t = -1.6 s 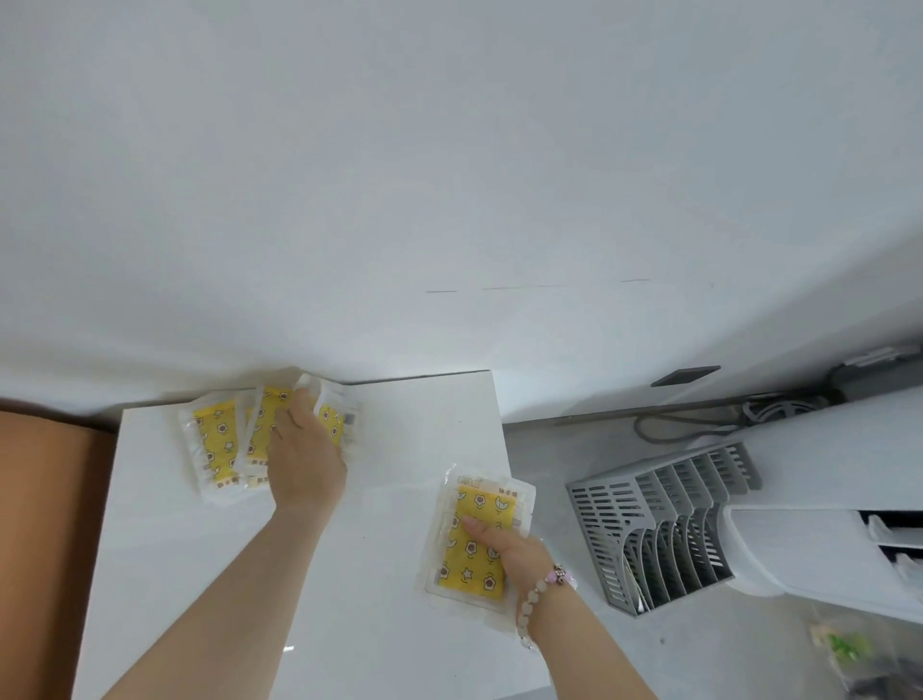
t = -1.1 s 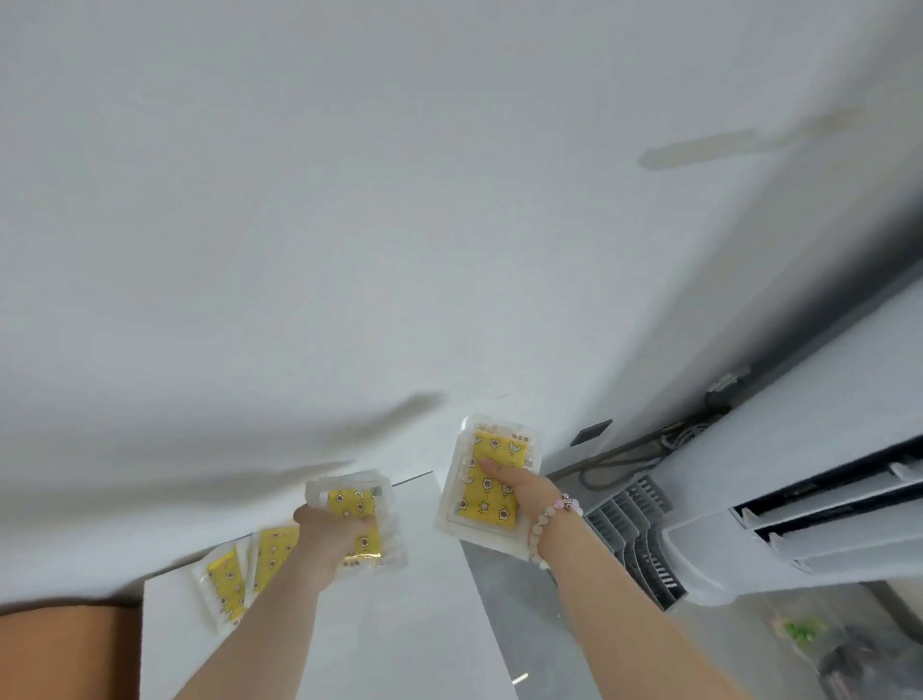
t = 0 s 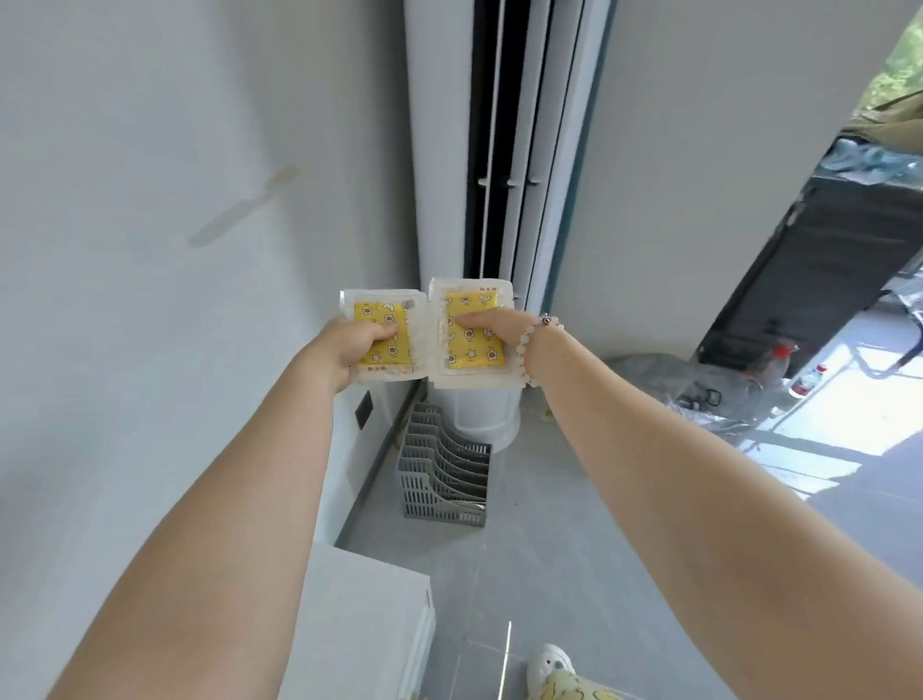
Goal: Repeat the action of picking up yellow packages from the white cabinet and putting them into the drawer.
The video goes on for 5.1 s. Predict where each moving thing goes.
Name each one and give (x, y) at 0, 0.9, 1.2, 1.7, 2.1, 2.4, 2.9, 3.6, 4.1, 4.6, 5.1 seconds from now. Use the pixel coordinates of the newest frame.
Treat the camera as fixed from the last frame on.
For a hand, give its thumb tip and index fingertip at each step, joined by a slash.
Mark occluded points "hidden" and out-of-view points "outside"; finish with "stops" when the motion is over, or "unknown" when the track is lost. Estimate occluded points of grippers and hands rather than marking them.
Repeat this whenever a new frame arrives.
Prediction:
yellow packages in clear wrap: (473, 332) outside outside outside hidden hidden hidden hidden hidden hidden hidden
yellow packages in clear wrap: (384, 335) outside outside outside hidden hidden hidden hidden hidden hidden hidden
left hand: (398, 330)/(403, 325) outside outside outside unknown
right hand: (450, 321)/(449, 325) outside outside outside unknown

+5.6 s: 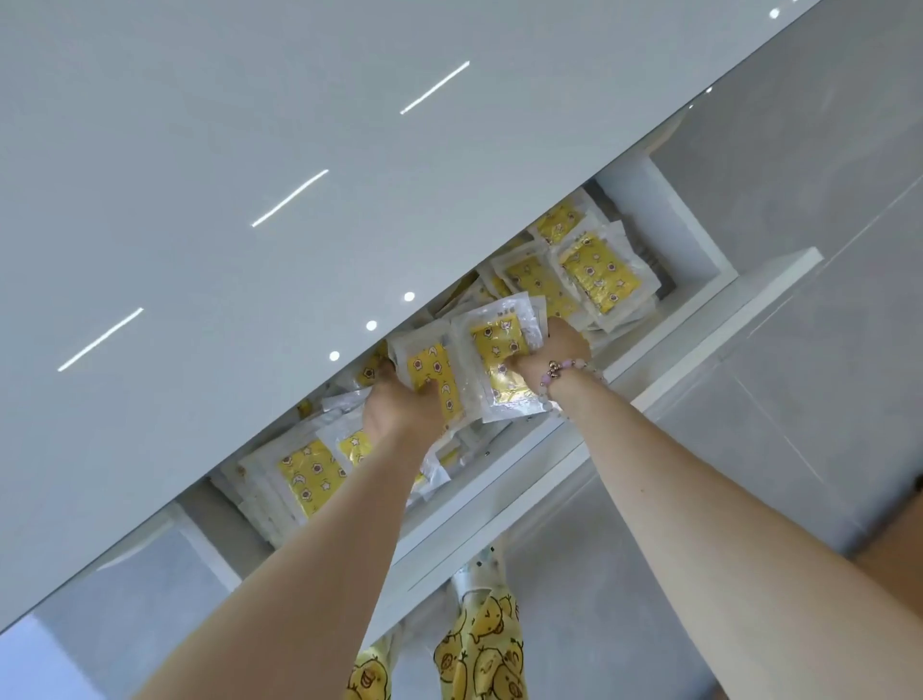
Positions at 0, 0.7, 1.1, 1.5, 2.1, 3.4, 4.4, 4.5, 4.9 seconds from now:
yellow packages in clear wrap: (502, 354) (510, 353) (528, 368) (528, 368) hidden hidden hidden hidden hidden
yellow packages in clear wrap: (434, 380) (442, 382) (451, 430) (451, 430) hidden hidden hidden hidden hidden
left hand: (427, 378)/(394, 369) (426, 391)/(368, 349) (444, 329)/(431, 290) unknown
right hand: (499, 354)/(528, 342) (532, 348)/(567, 303) (571, 177)/(605, 102) unknown

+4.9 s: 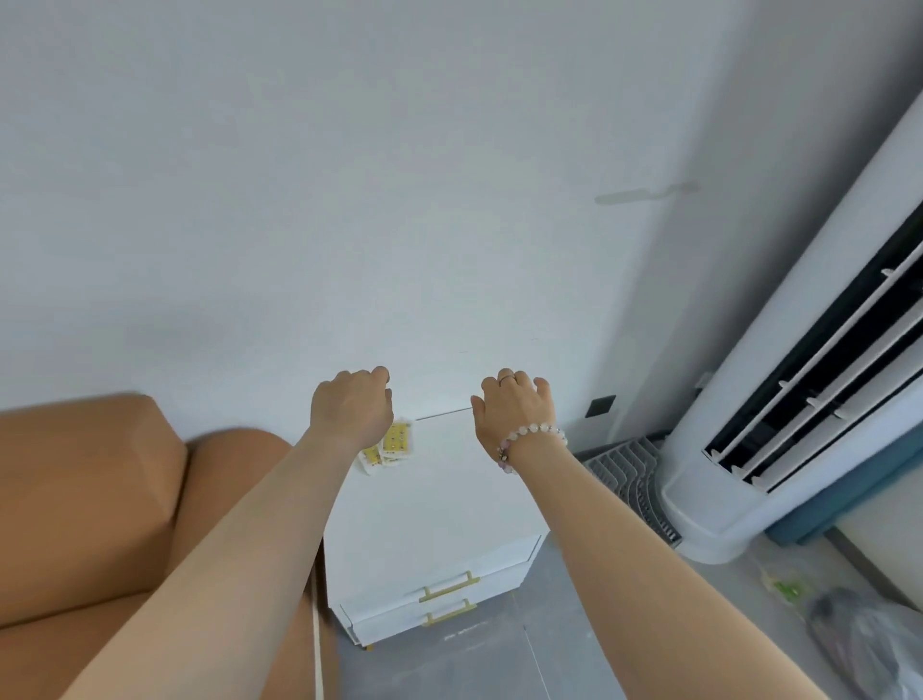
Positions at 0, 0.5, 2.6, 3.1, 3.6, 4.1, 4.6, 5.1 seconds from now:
yellow packages in clear wrap: (372, 456) (372, 456) (370, 443) (377, 449) (400, 369) (464, 289) (589, 307) (913, 449)
yellow packages in clear wrap: (397, 437) (397, 437) hidden hidden (443, 387) (517, 308) (645, 337) outside
left hand: (379, 380)/(377, 374) (356, 375)/(354, 374) (377, 454)/(360, 460) (383, 457)/(375, 456) (402, 382)/(401, 376) (464, 297)/(466, 293) (589, 314)/(591, 311) (905, 460)/(903, 455)
right hand: (477, 392)/(491, 391) (446, 382)/(450, 379) unknown

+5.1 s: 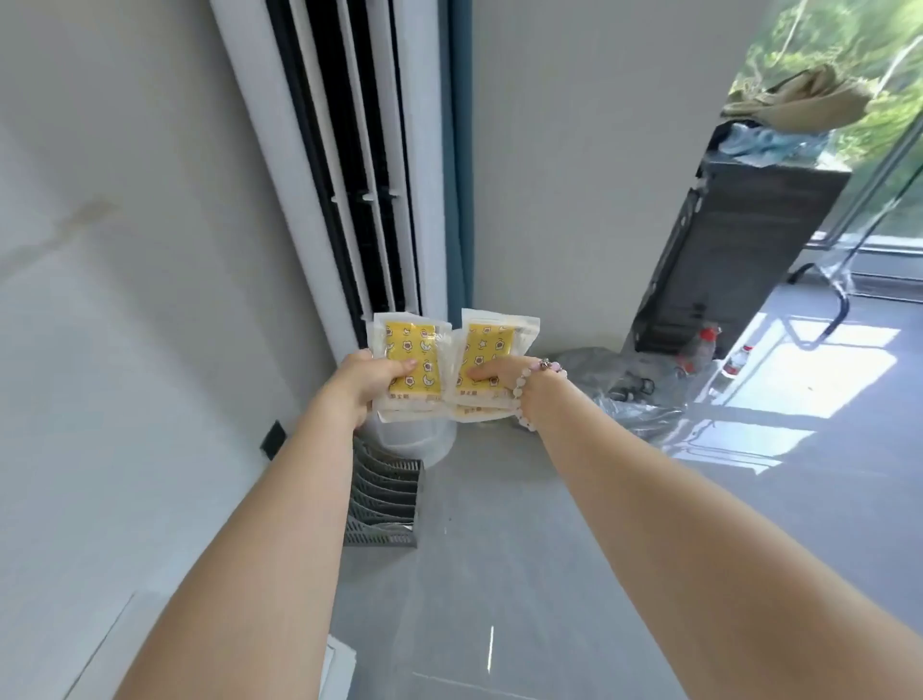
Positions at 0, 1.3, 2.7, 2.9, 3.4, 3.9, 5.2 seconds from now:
yellow packages in clear wrap: (412, 359) outside hidden hidden hidden hidden hidden
yellow packages in clear wrap: (487, 359) outside hidden hidden hidden hidden hidden
left hand: (417, 368)/(417, 361) outside unknown
right hand: (462, 372)/(470, 376) outside unknown

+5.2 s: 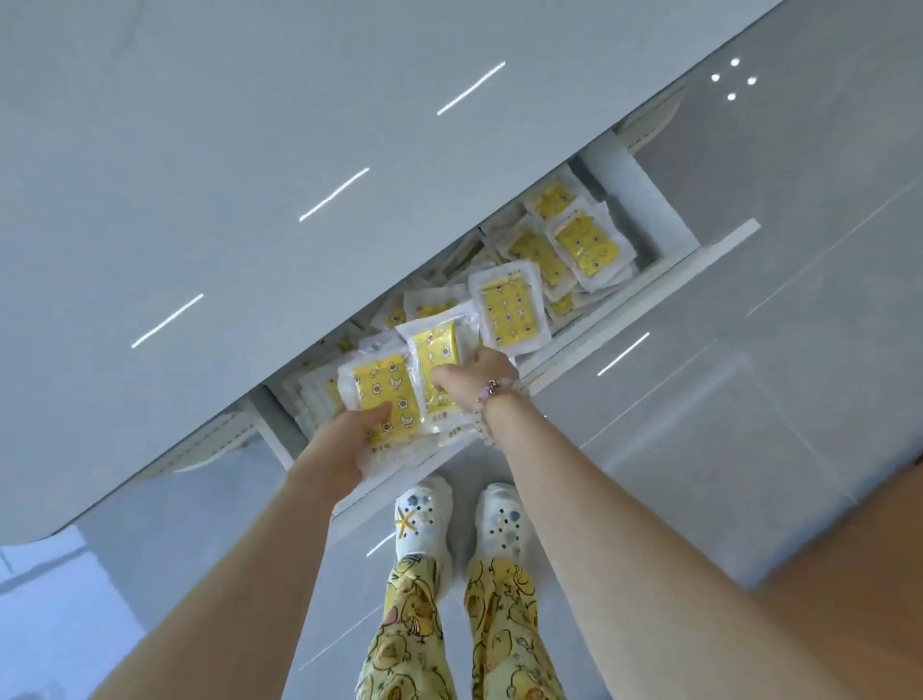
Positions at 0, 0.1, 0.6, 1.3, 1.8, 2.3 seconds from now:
yellow packages in clear wrap: (385, 397) (375, 385) (379, 370) (344, 367) stops
yellow packages in clear wrap: (440, 365) (426, 353) (411, 336) (381, 330) stops
white coffee table drawer: (490, 339) (490, 339) (490, 339) (490, 339) (495, 348) (458, 310)
left hand: (393, 407)/(385, 396) (382, 392)/(373, 383) (375, 373)/(362, 376) (360, 387)/(347, 379) (401, 496)/(410, 483) (360, 446)/(340, 421)
right hand: (434, 375)/(454, 364) (422, 362)/(444, 348) (421, 348)/(446, 348) (451, 318)/(490, 281) (473, 354)/(506, 383) (440, 323)/(432, 322)

